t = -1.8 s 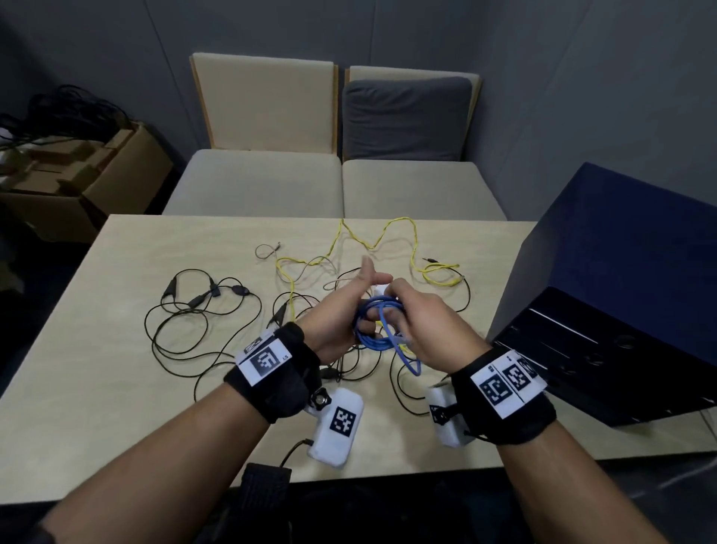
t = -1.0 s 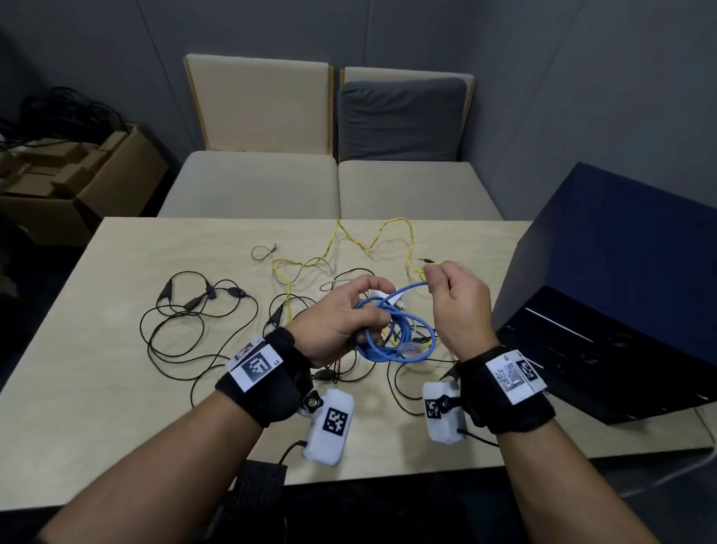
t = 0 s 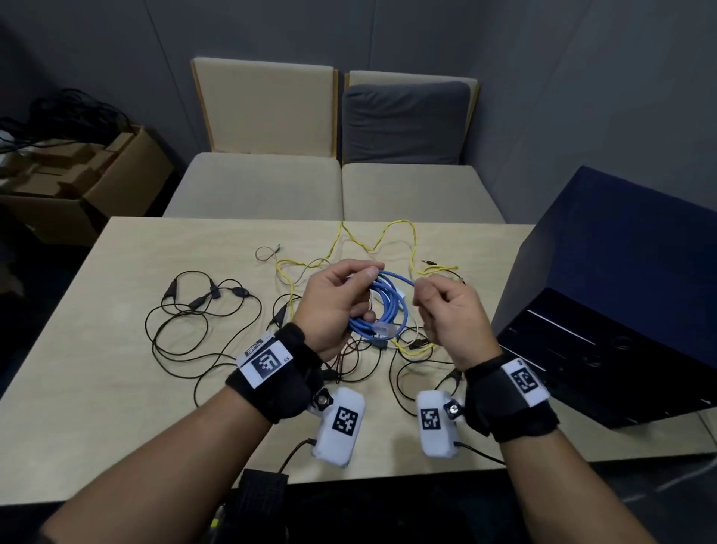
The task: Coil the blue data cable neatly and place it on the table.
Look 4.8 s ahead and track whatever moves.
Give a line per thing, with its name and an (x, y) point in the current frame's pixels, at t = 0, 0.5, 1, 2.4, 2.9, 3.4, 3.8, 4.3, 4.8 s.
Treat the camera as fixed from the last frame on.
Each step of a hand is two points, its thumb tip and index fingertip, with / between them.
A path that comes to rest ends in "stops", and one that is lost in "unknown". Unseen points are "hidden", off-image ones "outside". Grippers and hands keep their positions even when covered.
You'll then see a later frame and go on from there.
blue network cable: (381, 306) (381, 304) (382, 305) (390, 293) (379, 290) (370, 298) (369, 285) (370, 278) (373, 285)
left hand: (375, 272)/(383, 271) (384, 267)/(391, 268) (378, 281)/(387, 264) (371, 261)/(387, 266) (367, 260)/(379, 264) (357, 266)/(372, 272) (347, 256)/(364, 257) (348, 255)/(362, 250) (358, 265)/(373, 258)
right hand: (416, 277)/(415, 304) (413, 297)/(393, 286) (392, 278)/(395, 295) (416, 272)/(404, 283) (372, 295)/(370, 288) (378, 274)/(379, 283) (479, 247)/(471, 249) (401, 310)/(394, 309) (377, 292)/(380, 296)

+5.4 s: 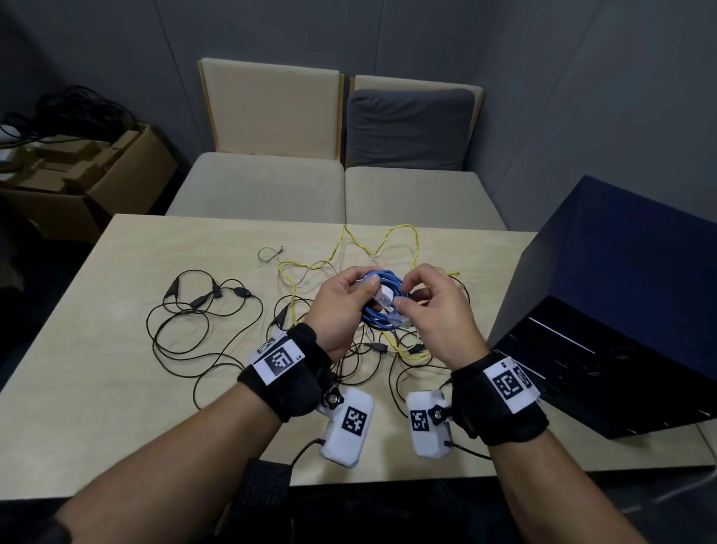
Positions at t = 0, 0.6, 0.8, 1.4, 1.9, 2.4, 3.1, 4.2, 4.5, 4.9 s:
blue network cable: (383, 299) (382, 315) (382, 305) (388, 309) (387, 305) (394, 320) (397, 325) (392, 341) (393, 343) (390, 351)
left hand: (375, 278)/(386, 276) (384, 290)/(402, 275) (401, 313)/(408, 276) (409, 321)/(406, 293) (389, 301)/(396, 283) (385, 297)/(394, 290) (385, 296)/(388, 297) (386, 307)/(401, 315) (388, 306)/(399, 319) (388, 310)/(395, 320)
right hand: (393, 300)/(402, 294) (388, 294)/(389, 296) (398, 285)/(407, 293) (424, 271)/(427, 281) (434, 308)/(418, 300) (421, 296)/(427, 285) (414, 295)/(413, 282) (397, 313)/(394, 306) (396, 318)/(392, 312) (393, 324)/(395, 320)

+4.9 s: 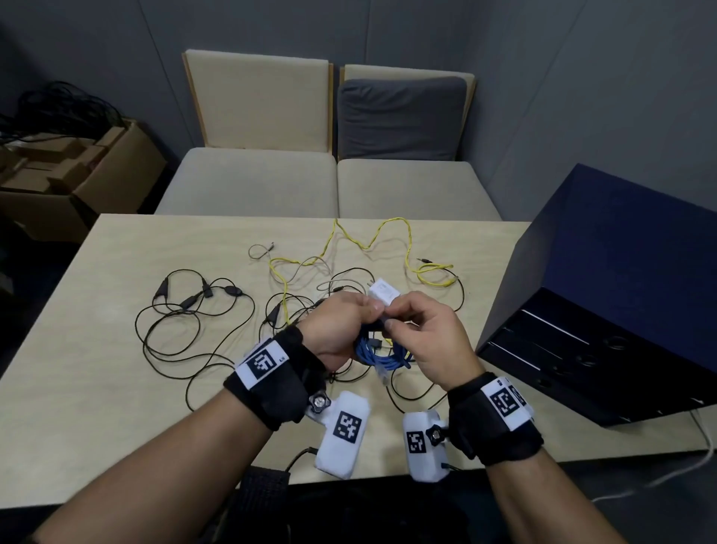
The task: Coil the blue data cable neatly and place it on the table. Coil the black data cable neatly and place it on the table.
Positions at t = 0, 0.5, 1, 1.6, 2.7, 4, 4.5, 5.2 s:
blue network cable: (381, 349) (385, 349) (390, 339) (386, 328) (494, 430) hidden hidden hidden
left hand: (378, 308)/(386, 317) (378, 302)/(382, 306) (380, 291)/(381, 302) (386, 295)/(379, 297) (457, 414)/(456, 414) (258, 351)/(263, 347) (178, 346)/(182, 339) (171, 349)/(175, 342)
right hand: (384, 322)/(386, 317) (382, 318)/(386, 318) (383, 302)/(397, 311) (393, 308)/(396, 292) (500, 431)/(505, 431) (350, 349)/(352, 351) (238, 341)/(239, 337) (207, 295)/(211, 291)

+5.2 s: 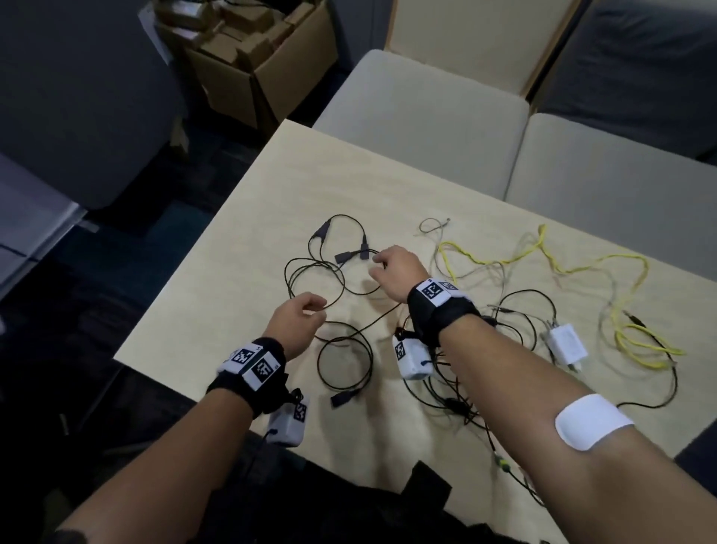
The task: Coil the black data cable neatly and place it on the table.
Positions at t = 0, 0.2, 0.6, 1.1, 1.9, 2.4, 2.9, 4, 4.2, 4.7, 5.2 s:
black data cable with inline connectors: (339, 297) (348, 297) (349, 234) (566, 334) outside (596, 401) (620, 382) (573, 356) (545, 345) (515, 338) (671, 410)
left hand: (322, 312)/(327, 305) (304, 294)/(298, 282) (377, 305)/(372, 267) (391, 307)/(383, 312) (680, 411)/(687, 323) (665, 387)/outside (590, 407)/(590, 377) (589, 301)/(646, 280) (560, 271)/(575, 219) (521, 230)/(510, 171) (602, 383)/(613, 397)
right hand: (371, 267)/(372, 259) (380, 242)/(374, 248) (503, 141)/(481, 102) outside outside outside/(681, 441) outside (605, 425)/(596, 448) (571, 436)/(558, 459) (547, 460)/(559, 490) outside

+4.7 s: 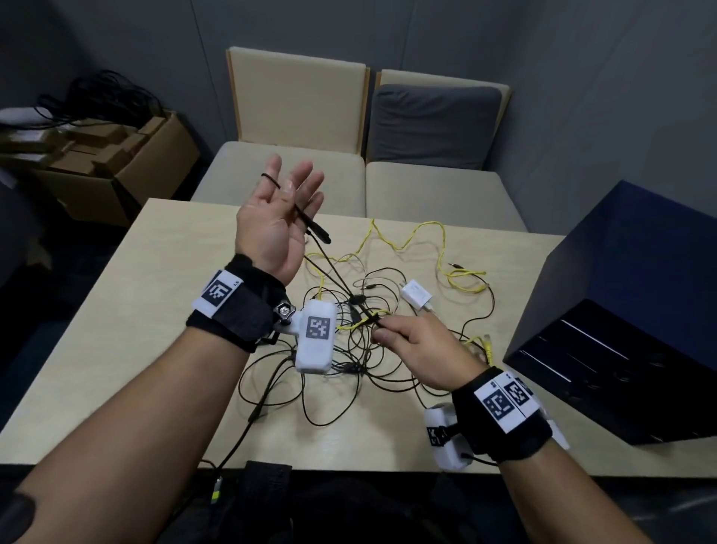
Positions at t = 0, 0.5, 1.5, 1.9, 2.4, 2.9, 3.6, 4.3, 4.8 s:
black data cable with inline connectors: (330, 264) (414, 264) (369, 251) (360, 238) (352, 259) (410, 241) (389, 233) (346, 248) (404, 247)
left hand: (290, 187)/(280, 162) (373, 262)/(388, 272) (363, 217)/(382, 194) (348, 189)/(346, 159) (322, 212)/(319, 174) (391, 250)/(403, 275) (396, 202)/(408, 173) (345, 218)/(336, 186) (367, 238)/(377, 267)
right hand: (373, 330)/(388, 348) (446, 253)/(444, 259) (408, 256)/(409, 273) (380, 298)/(385, 310) (408, 292)/(404, 292) (468, 206)/(471, 219) (407, 261)/(407, 281) (392, 324)/(403, 339) (501, 199)/(487, 218)

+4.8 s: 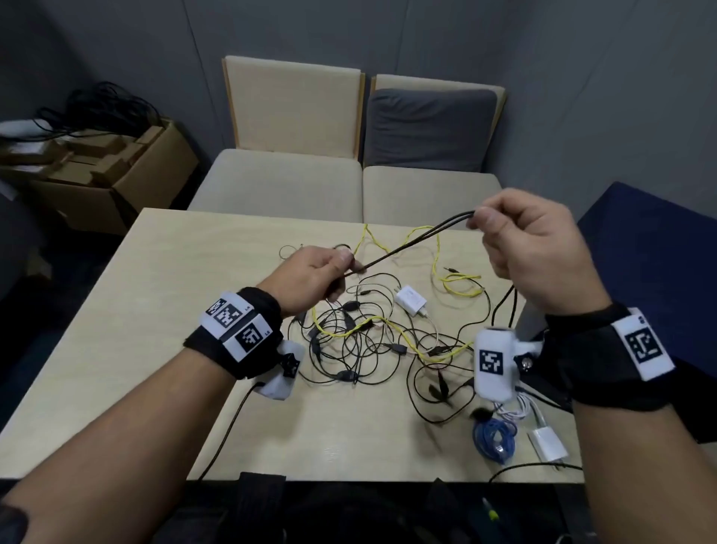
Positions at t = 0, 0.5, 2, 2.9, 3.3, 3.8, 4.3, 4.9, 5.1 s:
black data cable with inline connectors: (387, 256) (377, 232) (395, 263) (353, 221) (339, 242) (358, 261) (400, 273) (368, 248) (353, 248)
left hand: (351, 247)/(363, 275) (366, 205)/(412, 203) (359, 260)/(375, 276) (340, 187)/(351, 168) (348, 224)/(355, 206) (362, 259)/(372, 254) (403, 250)/(432, 280) (350, 199)/(379, 199) (336, 200)/(359, 200)
right hand: (479, 206)/(467, 225) (453, 210)/(449, 234) (487, 206)/(477, 222) (393, 289)/(393, 304) (381, 316)/(386, 327) (422, 288)/(414, 285) (450, 216)/(447, 225) (375, 306)/(377, 309) (371, 321)/(372, 329)

